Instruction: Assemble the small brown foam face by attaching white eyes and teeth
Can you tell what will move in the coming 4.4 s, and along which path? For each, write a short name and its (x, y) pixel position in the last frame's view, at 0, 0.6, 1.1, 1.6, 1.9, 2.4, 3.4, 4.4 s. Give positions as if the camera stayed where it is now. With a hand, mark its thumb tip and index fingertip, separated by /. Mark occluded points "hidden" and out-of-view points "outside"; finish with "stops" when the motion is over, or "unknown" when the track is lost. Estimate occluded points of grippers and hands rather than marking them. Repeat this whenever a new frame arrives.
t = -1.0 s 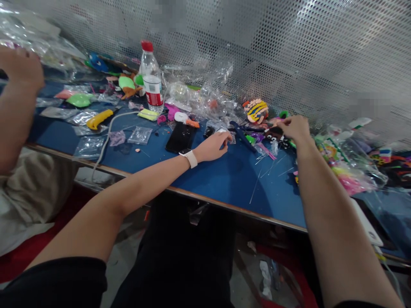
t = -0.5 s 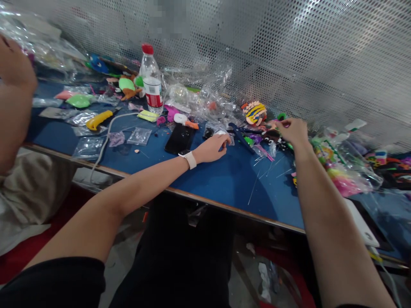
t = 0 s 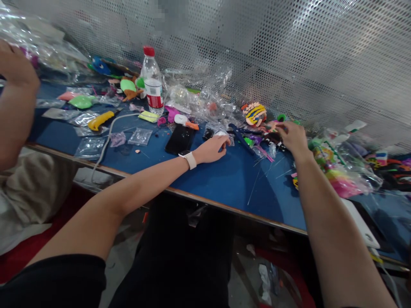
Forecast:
small brown foam face: (274, 137) (274, 137) (279, 145) (276, 149) (280, 148) (277, 145) (272, 140) (273, 138)
right hand: (277, 128)/(274, 128) (281, 129)/(278, 130) (273, 149)/(271, 145) (273, 156)/(268, 151) (285, 150)/(281, 147) unknown

